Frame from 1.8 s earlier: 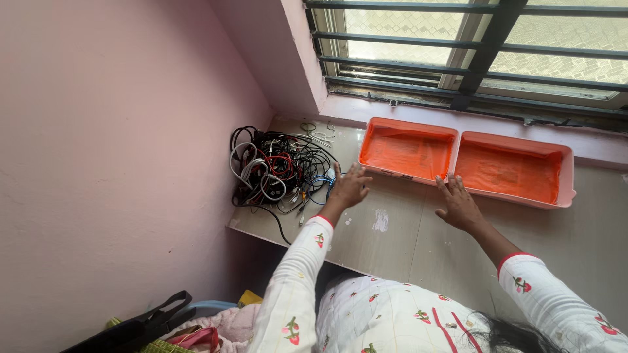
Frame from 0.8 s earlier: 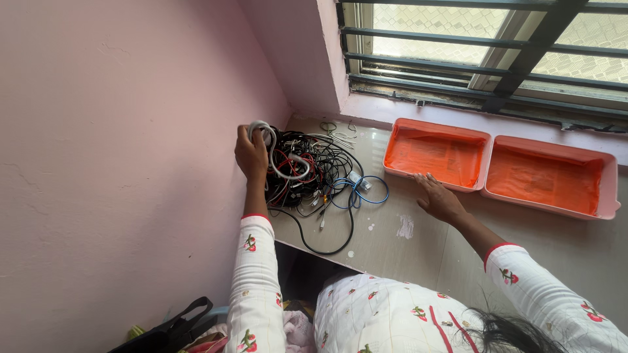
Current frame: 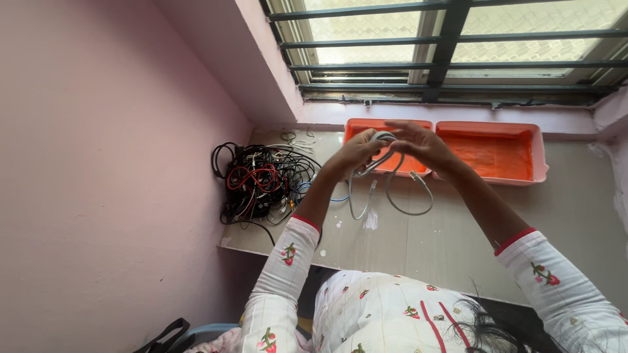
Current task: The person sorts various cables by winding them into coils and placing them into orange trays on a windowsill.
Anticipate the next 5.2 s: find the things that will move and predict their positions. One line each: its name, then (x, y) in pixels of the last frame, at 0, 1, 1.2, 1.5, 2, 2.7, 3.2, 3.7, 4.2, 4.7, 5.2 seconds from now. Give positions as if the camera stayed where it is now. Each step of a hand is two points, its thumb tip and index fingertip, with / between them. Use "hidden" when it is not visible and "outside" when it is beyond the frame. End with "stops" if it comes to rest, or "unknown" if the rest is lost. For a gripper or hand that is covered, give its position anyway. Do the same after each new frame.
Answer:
gray ethernet cable: (383, 157) (452, 158) (436, 182) (412, 191) (440, 204) (454, 200) (414, 193) (454, 183) (424, 164) (422, 165) (429, 154)
left hand: (386, 140)/(382, 146) (364, 176)/(372, 183) (330, 163)/(339, 154) (301, 148)/(310, 141) (435, 165)/(448, 175) (426, 173)/(427, 189) (386, 114)/(392, 133) (413, 158)/(412, 187) (373, 118)/(387, 133) (417, 146)/(412, 168) (408, 131)/(405, 155)
right hand: (396, 146)/(389, 126) (510, 141)/(501, 140) (475, 185)/(472, 176) (500, 198)/(490, 190) (419, 178)/(425, 139) (437, 141)/(419, 148) (403, 203)/(404, 198) (447, 153)/(444, 145) (418, 169)/(402, 171) (431, 171)/(432, 167) (436, 148)/(422, 154)

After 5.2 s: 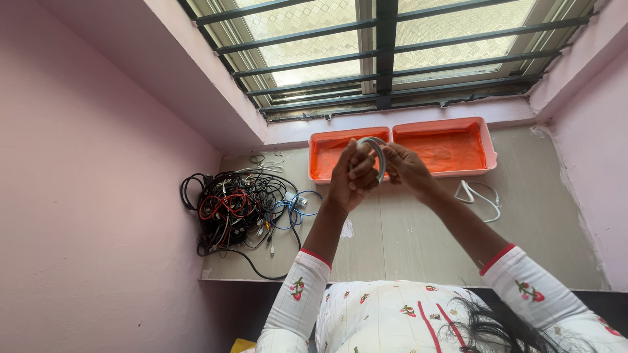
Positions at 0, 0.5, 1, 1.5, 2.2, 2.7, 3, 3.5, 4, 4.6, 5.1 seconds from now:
gray ethernet cable: (378, 157) (329, 149) (416, 178) (354, 163) (332, 155) (378, 179) (375, 162) (319, 141) (383, 175) (374, 163) (376, 163)
left hand: (351, 139)/(353, 162) (338, 130)/(344, 137) (379, 161)/(376, 182) (323, 131)/(335, 142) (307, 126)/(329, 138) (372, 160)/(381, 183) (352, 150)/(359, 167) (338, 135)/(340, 143) (377, 166)/(372, 185) (368, 146)/(370, 165) (351, 151)/(386, 155)
right hand: (386, 149)/(376, 157) (369, 184)/(368, 177) (380, 159)/(380, 153) (375, 163)/(371, 166) (385, 179)/(388, 171) (388, 170)/(384, 162) (390, 149)/(381, 152) (368, 184)/(368, 179) (385, 149)/(378, 145) (392, 150)/(377, 158) (384, 159)/(386, 155)

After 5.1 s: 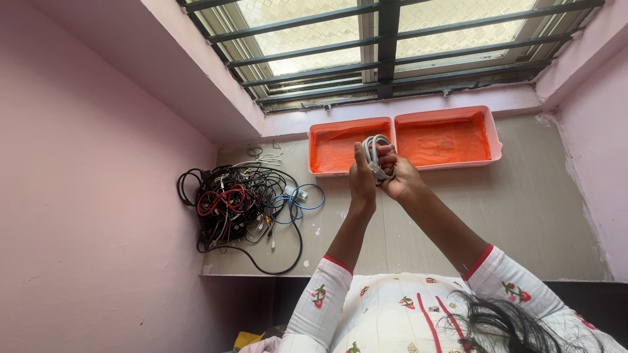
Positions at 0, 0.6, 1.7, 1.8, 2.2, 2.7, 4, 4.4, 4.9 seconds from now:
gray ethernet cable: (377, 158) (386, 139) (362, 156) (363, 154) (381, 138) (427, 137) (421, 137) (413, 136) (412, 137)
left hand: (352, 145)/(387, 149) (382, 140)/(383, 141) (342, 140)/(351, 153) (342, 140)/(352, 151) (335, 145)/(349, 145) (365, 169)/(367, 174) (363, 173)/(365, 178) stops
right hand: (385, 153)/(387, 149) (404, 142)/(393, 138) (375, 145)/(366, 140) (377, 145)/(369, 140) (400, 131)/(392, 127) (441, 135)/(438, 132) (424, 142)/(433, 140) (411, 151)/(435, 140) (406, 149)/(433, 136)

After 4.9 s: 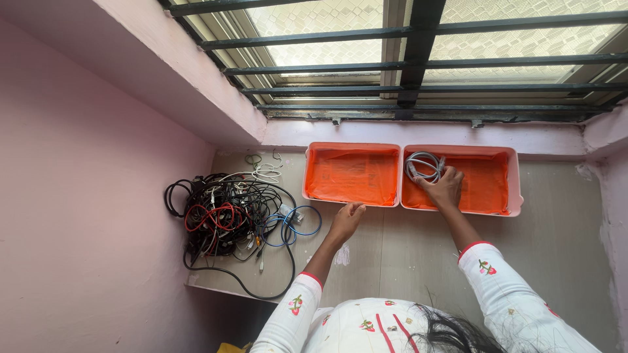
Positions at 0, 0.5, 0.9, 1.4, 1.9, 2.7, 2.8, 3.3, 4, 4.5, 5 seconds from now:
gray ethernet cable: (424, 167) (426, 167) (426, 168) (432, 159) (412, 168) (430, 269) (405, 276) (437, 273) (379, 282) (400, 287) (352, 240)
left hand: (364, 206)/(362, 205) (359, 208)/(359, 207) (358, 210)/(358, 210) (356, 203)/(353, 195) (387, 218)/(387, 210) (323, 220)/(335, 227) (355, 225)/(367, 235) (327, 240)/(337, 254) (354, 212)/(375, 195) (300, 189)/(324, 197) (356, 210)/(358, 222)
right hand: (415, 180)/(447, 170) (475, 163)/(473, 168) (425, 173)/(452, 165) (444, 160)/(440, 162) (424, 159)/(423, 158) (449, 228)/(454, 216) (428, 234)/(431, 198) (421, 187)/(416, 193) (394, 241)/(384, 230) (363, 213)/(356, 220) (376, 243)/(378, 230)

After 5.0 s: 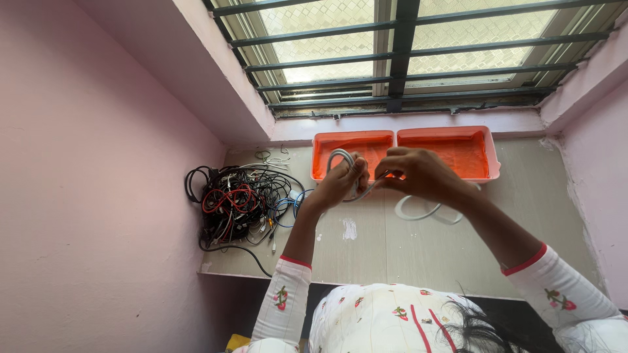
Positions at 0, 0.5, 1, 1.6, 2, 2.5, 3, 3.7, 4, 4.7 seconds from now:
gray ethernet cable: (358, 186) (363, 147) (334, 148) (382, 154) (379, 149) (407, 117) (367, 155) (364, 140) (374, 156) (326, 126)
left hand: (360, 160)/(362, 176) (336, 136)/(341, 163) (347, 129)/(349, 142) (362, 146)/(347, 162) (309, 116)/(312, 137) (346, 125)/(336, 144) (349, 121)/(351, 130) (363, 103)/(366, 119) (395, 152)/(388, 168) (268, 105)/(289, 116)
right hand: (379, 187)/(380, 177) (389, 145)/(380, 149) (366, 192)/(363, 184) (413, 140)/(398, 143) (419, 167)/(400, 175) (506, 133)/(493, 128) (445, 206)/(429, 202) (385, 185)/(377, 178) (412, 179)/(411, 172) (415, 209)/(410, 206)

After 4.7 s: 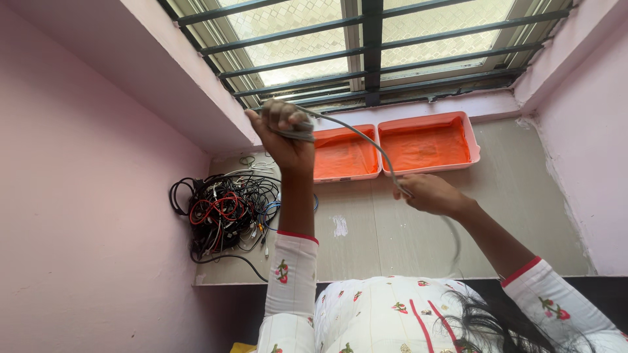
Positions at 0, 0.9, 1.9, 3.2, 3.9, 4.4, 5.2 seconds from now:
gray ethernet cable: (306, 126) (364, 151) (377, 175) (373, 156) (375, 156) (373, 158) (370, 164)
left hand: (245, 110)/(267, 120) (349, 132)/(359, 162) (384, 170)/(371, 184) (355, 129)/(365, 148) (357, 128)/(365, 146) (364, 129)/(368, 147) (362, 135)/(370, 152)
right hand: (403, 201)/(399, 198) (401, 130)/(397, 134) (393, 150)/(380, 154) (375, 143)/(382, 130) (388, 141)/(384, 138) (373, 160)/(373, 152) (370, 170)/(374, 141)

